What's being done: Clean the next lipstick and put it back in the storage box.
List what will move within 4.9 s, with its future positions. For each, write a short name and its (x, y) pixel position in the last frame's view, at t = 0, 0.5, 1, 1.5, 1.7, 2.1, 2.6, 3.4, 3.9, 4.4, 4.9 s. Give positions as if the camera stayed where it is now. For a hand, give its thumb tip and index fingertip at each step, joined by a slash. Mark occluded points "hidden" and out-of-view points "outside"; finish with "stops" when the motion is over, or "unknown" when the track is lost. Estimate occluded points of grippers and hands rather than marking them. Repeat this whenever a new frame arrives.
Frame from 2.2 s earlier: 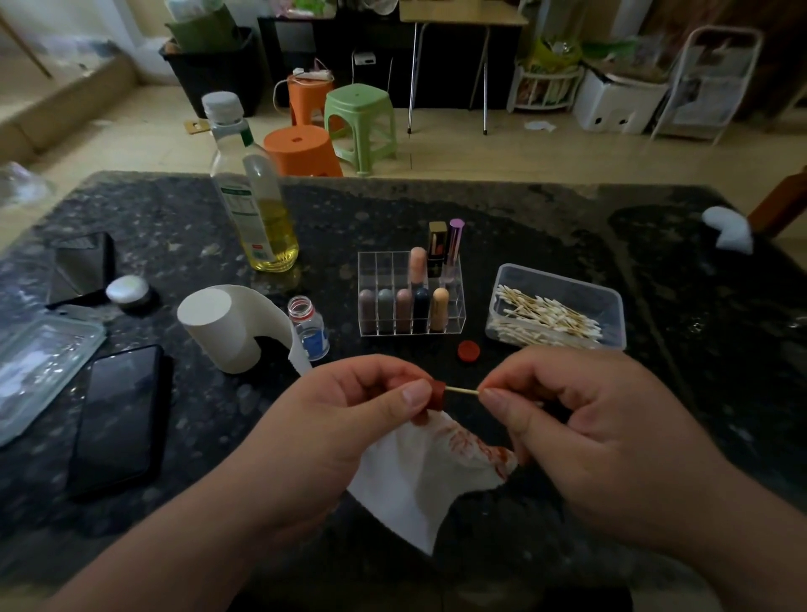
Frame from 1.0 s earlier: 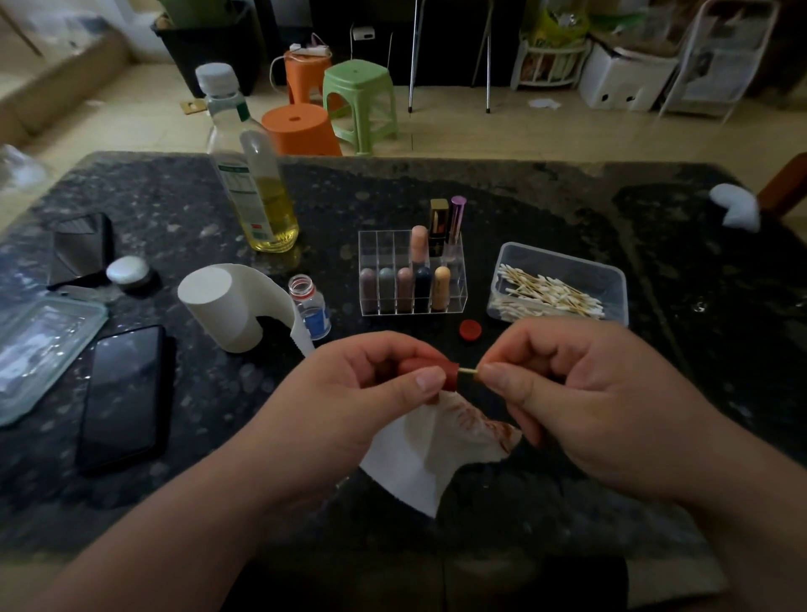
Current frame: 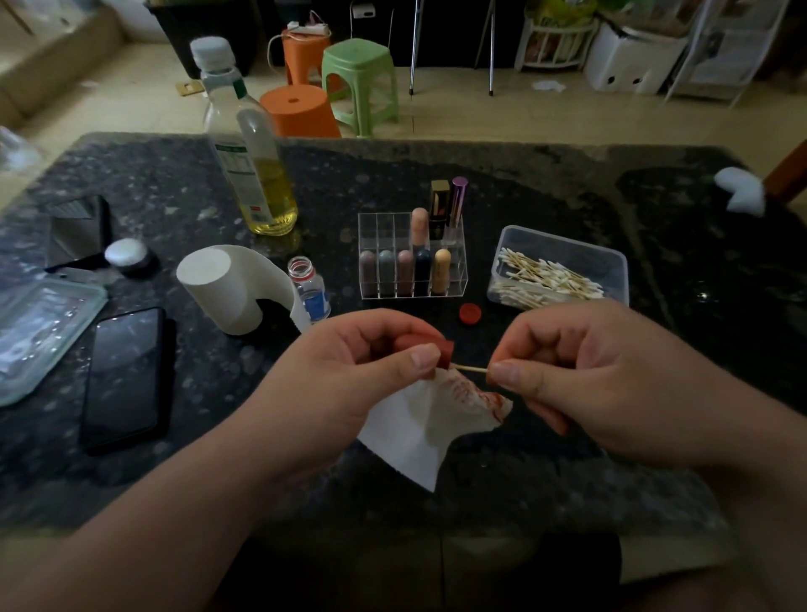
red lipstick cap: (429, 346) (393, 327) (398, 362) (396, 364) (406, 338) (469, 364) (473, 346) (432, 354) (402, 378) (382, 369) (398, 371)
cotton swab: (473, 368) (501, 308) (480, 317) (473, 313) (474, 314) stops
stained white tissue: (426, 419) (397, 396) (389, 422) (403, 410) (449, 358) (525, 363) (546, 353) (497, 417) (445, 379) (440, 433) (454, 387)
left hand: (432, 361)/(451, 352) (394, 343)/(400, 335) (406, 381)/(399, 363) (403, 405)/(409, 351) (412, 384)/(414, 330) (468, 404)/(491, 356) (456, 354)/(488, 344) (444, 375)/(463, 339) (415, 318)/(391, 417) (412, 379)/(404, 383) (402, 338)/(402, 405)
right hand: (486, 361)/(496, 388) (505, 308)/(507, 313) (486, 316)/(483, 319) (476, 300)/(481, 294) (499, 271)/(437, 312) (513, 335)/(487, 325) (506, 356)/(503, 334) (472, 392)/(449, 340) (450, 396)/(412, 364) (467, 431)/(414, 364) (436, 412)/(423, 378)

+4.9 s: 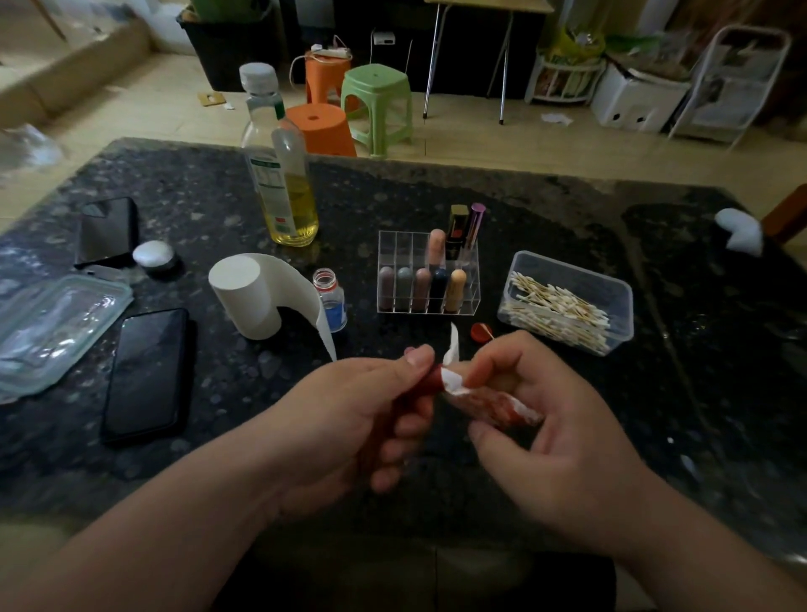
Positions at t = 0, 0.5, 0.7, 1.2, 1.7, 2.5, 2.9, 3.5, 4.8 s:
red lipstick cap: (429, 381) (448, 378) (449, 374) (347, 363) (364, 374) hidden hidden hidden hidden
red lipstick tube: (410, 362) (410, 362) (410, 362) (410, 362) (410, 362) (410, 359) (474, 332) (475, 359) (483, 381)
stained white tissue: (482, 399) (504, 417) (499, 394) (487, 409) (477, 400) (510, 393) (530, 366) (526, 407) (484, 450)
left hand: (433, 351)/(431, 413) (446, 360)/(448, 390) (437, 366)/(444, 375) (378, 374)/(370, 365) (387, 381)/(380, 368) (421, 373)/(409, 361) (488, 368)/(486, 358) (472, 378)/(494, 377) (465, 402)/(498, 401)
right hand: (461, 421)/(457, 388) (462, 404)/(487, 374) (461, 398)/(474, 380) (490, 371)/(492, 336) (477, 360)/(473, 330) (511, 360)/(506, 329) (536, 327)/(541, 309) (536, 355)/(525, 360) (483, 390)/(460, 365)

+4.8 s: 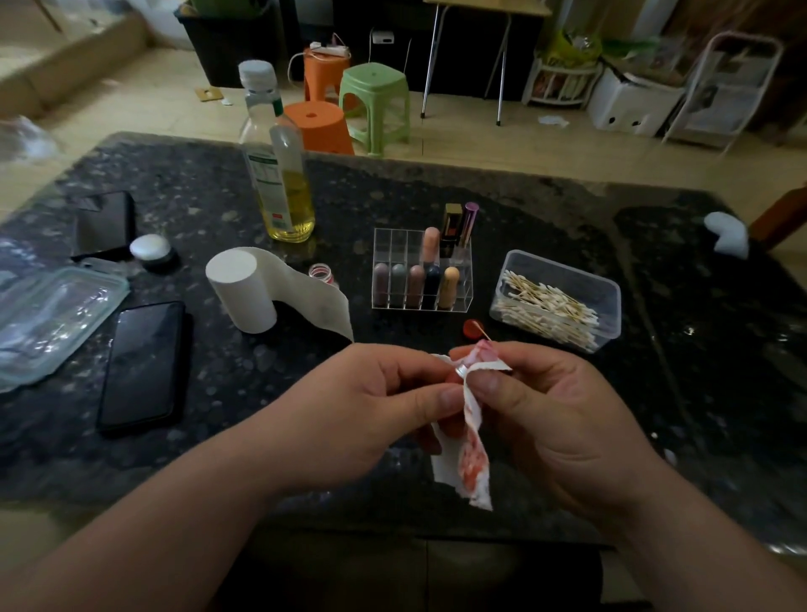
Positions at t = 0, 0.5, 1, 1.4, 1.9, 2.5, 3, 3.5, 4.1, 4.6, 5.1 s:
red lipstick tube: (469, 370) (469, 376) (472, 380) (487, 375) (510, 365) (504, 364) (507, 366) (513, 358) (509, 364) (513, 358) (522, 363)
stained white tissue: (469, 435) (486, 453) (497, 459) (502, 440) (529, 443) (516, 434) (517, 439) (527, 435) (544, 436) (560, 423) (574, 419)
left hand: (453, 391)/(484, 391) (478, 421)/(488, 417) (495, 417)/(475, 408) (517, 423)/(498, 417) (518, 418)/(505, 412) (528, 420)/(488, 399) (516, 413)/(500, 403) (511, 402)/(531, 409) (521, 419)/(531, 404) (505, 398)/(525, 406) (509, 396)/(543, 398)
right hand: (469, 379)/(448, 355) (482, 386)/(452, 361) (474, 384)/(461, 357) (485, 381)/(465, 355) (520, 363)/(489, 347) (518, 370)/(486, 346) (525, 361)/(479, 343) (525, 342)/(487, 338) (516, 339)/(488, 356) (547, 349)/(499, 356) (529, 332)/(497, 350)

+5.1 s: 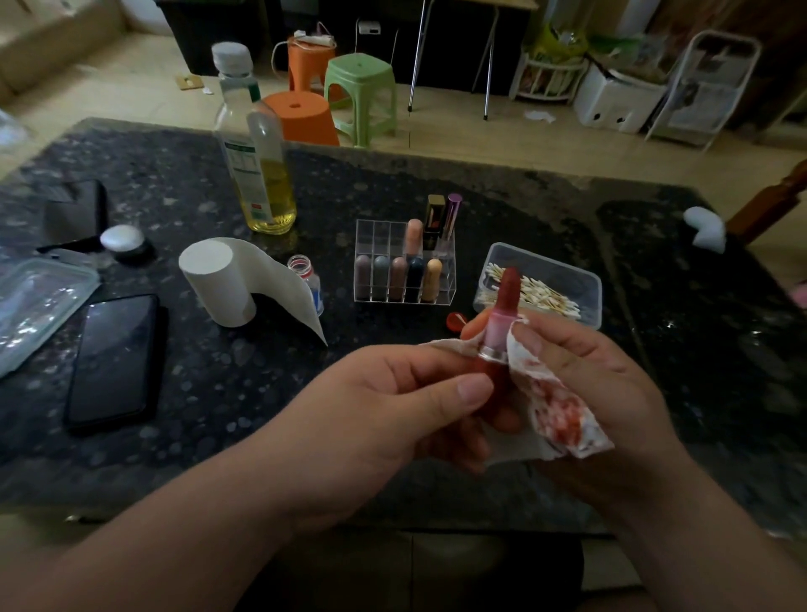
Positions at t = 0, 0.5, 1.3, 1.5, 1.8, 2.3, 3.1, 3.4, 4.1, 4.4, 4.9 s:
stained white tissue: (547, 406) (520, 408) (529, 409) (529, 408) (527, 407) (513, 406) (526, 402) (528, 396) (531, 396) (538, 390) (521, 397)
left hand: (484, 385)/(519, 387) (490, 403)/(490, 388) (478, 382)/(509, 388) (471, 382)/(505, 386) (474, 390)/(506, 395) (479, 394)/(496, 397) (500, 405)/(504, 400) (491, 381)/(519, 390) (490, 376)/(510, 394) (483, 362)/(520, 389) (511, 408)/(506, 399)
right hand: (504, 319)/(471, 338) (517, 321)/(459, 323) (512, 321)/(461, 323) (519, 338)/(470, 325) (515, 334)/(460, 324) (492, 338)/(441, 332) (503, 331)/(452, 331) (511, 336)/(450, 331) (522, 333)/(446, 327) (531, 329)/(464, 330) (522, 335)/(455, 324)

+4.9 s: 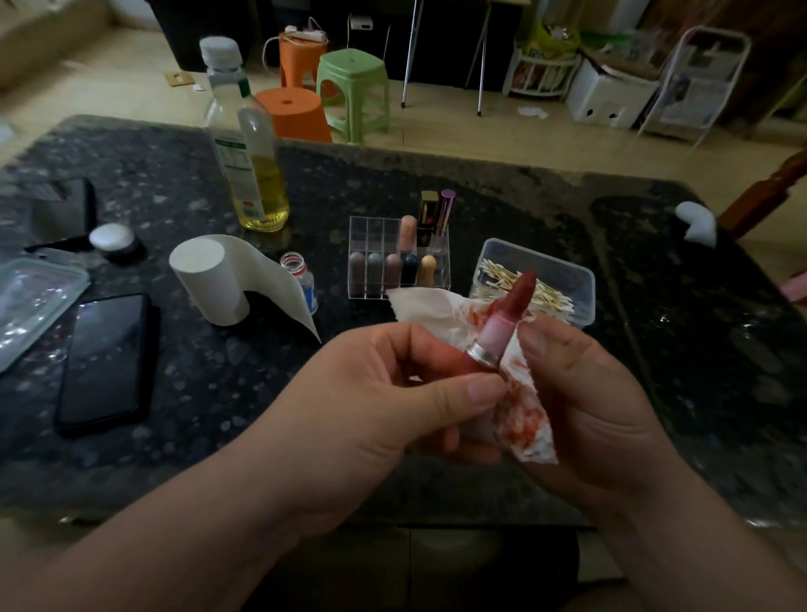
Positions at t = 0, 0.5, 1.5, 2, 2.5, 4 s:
red lipstick tube: (487, 351) (483, 355) (490, 330) (490, 332) (477, 346) (288, 311)
stained white tissue: (513, 391) (517, 392) (502, 386) (493, 376) (477, 388) (279, 431)
left hand: (503, 403)/(497, 394) (489, 392)/(511, 394) (487, 386)/(496, 369) (477, 341)/(490, 367) (474, 374)/(489, 384) (271, 314)/(304, 347)
right hand: (513, 330)/(447, 319) (513, 329)/(468, 322) (517, 334)/(484, 323) (518, 328)/(490, 304) (495, 347)/(480, 328) (338, 424)/(336, 417)

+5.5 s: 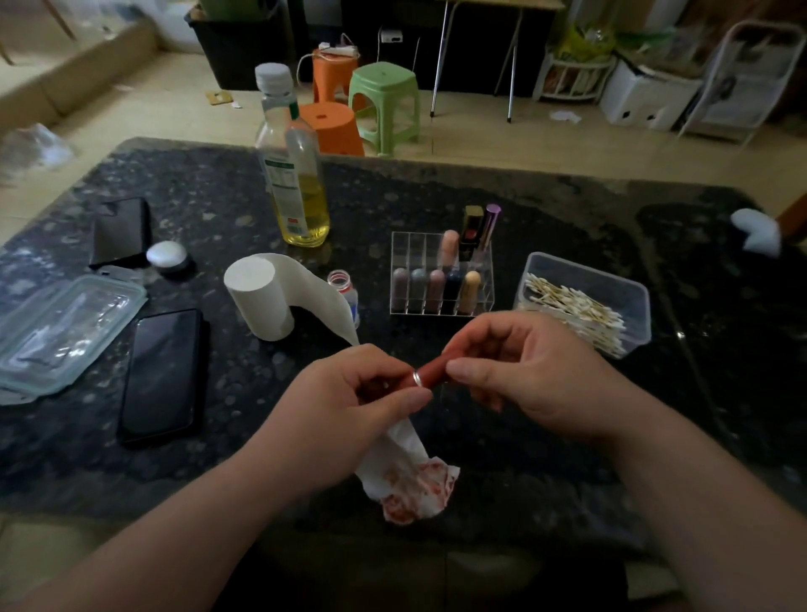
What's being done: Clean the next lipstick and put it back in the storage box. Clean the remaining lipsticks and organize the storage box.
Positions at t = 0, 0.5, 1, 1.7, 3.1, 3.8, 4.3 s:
red lipstick cap: (435, 370) (465, 358) (465, 255) (433, 223) (435, 232) stops
red lipstick tube: (406, 382) (441, 366) (445, 269) (426, 239) (432, 253) stops
stained white tissue: (406, 473) (439, 457) (398, 403) (401, 388) (434, 421) (403, 438) (391, 446)
peach lipstick cap: (450, 241) (450, 241) (450, 241) hidden (470, 327) (472, 361) hidden
peach lipstick tube: (448, 259) (448, 259) (448, 259) (448, 259) (456, 342) (424, 356) (416, 361)
left hand: (424, 393)/(428, 386) (467, 378)/(466, 367) (429, 335)/(414, 303) (418, 335)/(409, 311) (469, 342)/(452, 319) (431, 368)/(426, 367) (416, 389)/(396, 347)
right hand: (449, 368)/(445, 358) (466, 337)/(473, 339) (460, 260)/(467, 247) (428, 226)/(426, 214) (462, 324)/(457, 305) (467, 353)/(464, 346) (465, 352)/(479, 357)

